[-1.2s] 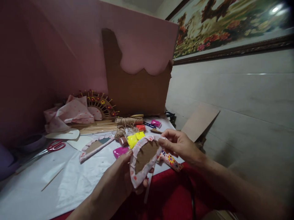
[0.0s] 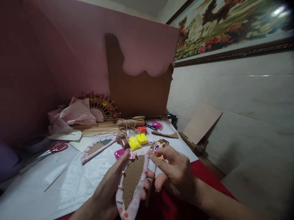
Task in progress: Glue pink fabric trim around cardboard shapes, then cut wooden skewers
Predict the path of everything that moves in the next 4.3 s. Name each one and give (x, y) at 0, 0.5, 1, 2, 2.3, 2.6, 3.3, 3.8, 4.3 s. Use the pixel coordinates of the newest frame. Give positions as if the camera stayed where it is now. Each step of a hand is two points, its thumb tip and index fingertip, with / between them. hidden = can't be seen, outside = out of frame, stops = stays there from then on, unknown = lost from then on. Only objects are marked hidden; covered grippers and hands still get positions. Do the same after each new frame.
cardboard half-circle with pink fabric trim: (132, 182) (132, 178) (128, 175) (132, 187) stops
floral-patterned hot glue gun: (159, 150) (160, 154) (160, 163) (160, 192) (159, 192) (159, 191) (161, 192) (160, 193) (164, 188)
left hand: (133, 152)/(151, 163) (130, 151)/(146, 157) (126, 147)/(142, 153) (132, 154)/(148, 169) (137, 157)/(150, 162) (135, 156)/(151, 167) (137, 159)/(152, 166) (135, 156)/(153, 166) (132, 155)/(152, 173)
right hand: (153, 175)/(148, 153) (165, 157)/(167, 156) unknown

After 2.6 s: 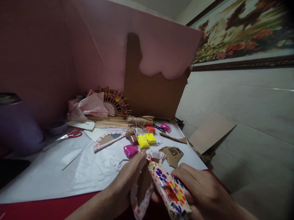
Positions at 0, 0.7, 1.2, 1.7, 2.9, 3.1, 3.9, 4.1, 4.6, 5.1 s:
cardboard half-circle with pink fabric trim: (143, 183) (143, 183) (144, 182) (145, 182) (145, 183) (144, 183) (142, 172) (142, 172) (145, 173) (146, 175)
floral-patterned hot glue gun: (170, 189) (170, 191) (170, 192) (175, 188) (175, 190) (175, 192) (172, 157) (191, 171) stops
left hand: (147, 152)/(162, 166) (150, 155)/(162, 164) (147, 152)/(164, 165) (145, 150)/(163, 171) (149, 151)/(165, 172) (151, 152)/(165, 171) (139, 145)/(154, 159) (140, 145)/(158, 166) (147, 148)/(162, 160) (148, 150)/(163, 163)
right hand: (188, 190)/(173, 184) (189, 194)/(176, 190) (190, 196)/(173, 185) (187, 189)/(175, 183) (187, 188)/(178, 187) (186, 192)/(174, 184) (177, 161)/(173, 150) (176, 151)/(167, 139) (165, 166)/(151, 151) (162, 171)/(150, 153)

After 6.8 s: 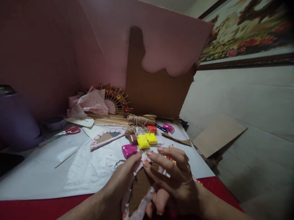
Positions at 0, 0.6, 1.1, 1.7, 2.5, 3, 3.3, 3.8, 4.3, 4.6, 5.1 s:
cardboard half-circle with pink fabric trim: (140, 186) (141, 181) (141, 183) (140, 182) (141, 187) (142, 179) (144, 179) (144, 184) (143, 186) (143, 181) (142, 180)
left hand: (147, 154)/(161, 165) (142, 152)/(160, 180) (142, 152)/(162, 184) (144, 153)/(161, 166) (145, 154)/(163, 168) (140, 150)/(158, 167) (140, 151)/(162, 173) (144, 154)/(161, 177) (144, 154)/(163, 176) (137, 147)/(159, 176) (138, 147)/(163, 165)
right hand: (154, 197)/(147, 166) (172, 172)/(169, 177) (167, 201)/(155, 163) outside/(160, 204) (156, 210)/(156, 193) (170, 208)/(159, 202) (170, 188)/(163, 180) (161, 193)/(158, 173) (160, 193)/(155, 174) (170, 179)/(169, 168) (171, 163)/(166, 161)

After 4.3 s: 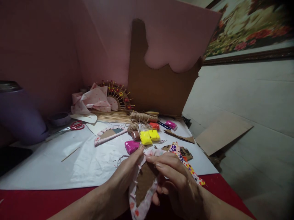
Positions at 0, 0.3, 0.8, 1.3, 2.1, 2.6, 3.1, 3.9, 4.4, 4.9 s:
cardboard half-circle with pink fabric trim: (146, 180) (146, 175) (146, 176) (148, 172) (125, 147) (142, 148) stops
left hand: (147, 149)/(166, 171) (140, 143)/(162, 171) (140, 142)/(166, 161) (145, 144)/(166, 151) (126, 125)/(128, 134) (129, 124)/(130, 128) (123, 123)/(127, 124) (172, 183)/(172, 169) (173, 192)/(167, 172) (165, 182)/(165, 168)
right hand: (163, 187)/(159, 169) (173, 174)/(172, 163) (174, 159)/(169, 157) (171, 157)/(166, 156) (176, 147)/(171, 148) (167, 153)/(168, 150) (174, 148)/(169, 152) (173, 152)/(168, 152) (170, 155)/(166, 155) (157, 143)/(159, 153)

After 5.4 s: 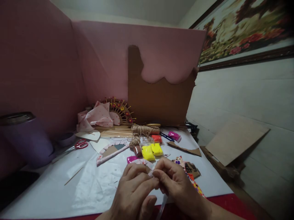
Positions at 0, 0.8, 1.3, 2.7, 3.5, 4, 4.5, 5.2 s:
left hand: (155, 200)/(161, 185) (152, 180)/(152, 181) (156, 181)/(159, 190) (154, 184)/(157, 187) (161, 203)/(154, 201) (160, 199)/(153, 201) (156, 187)/(154, 194) (145, 167)/(144, 176)
right hand: (153, 168)/(157, 178) (164, 161)/(150, 181) (163, 179)/(155, 198) (170, 173)/(151, 187) (157, 184)/(166, 198) (159, 193)/(162, 210) unknown

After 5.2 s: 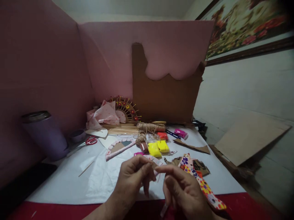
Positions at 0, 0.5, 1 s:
left hand: (152, 161)/(151, 169) (63, 127)/(10, 124) (67, 132)/(44, 130)
right hand: (166, 175)/(155, 176) (163, 204)/(153, 201) (163, 207)/(148, 209)

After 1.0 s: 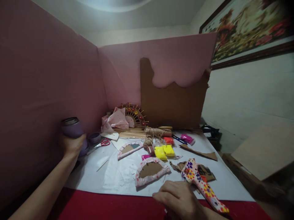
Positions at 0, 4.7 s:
right hand: (165, 199)/(153, 199) (165, 188)/(162, 191)

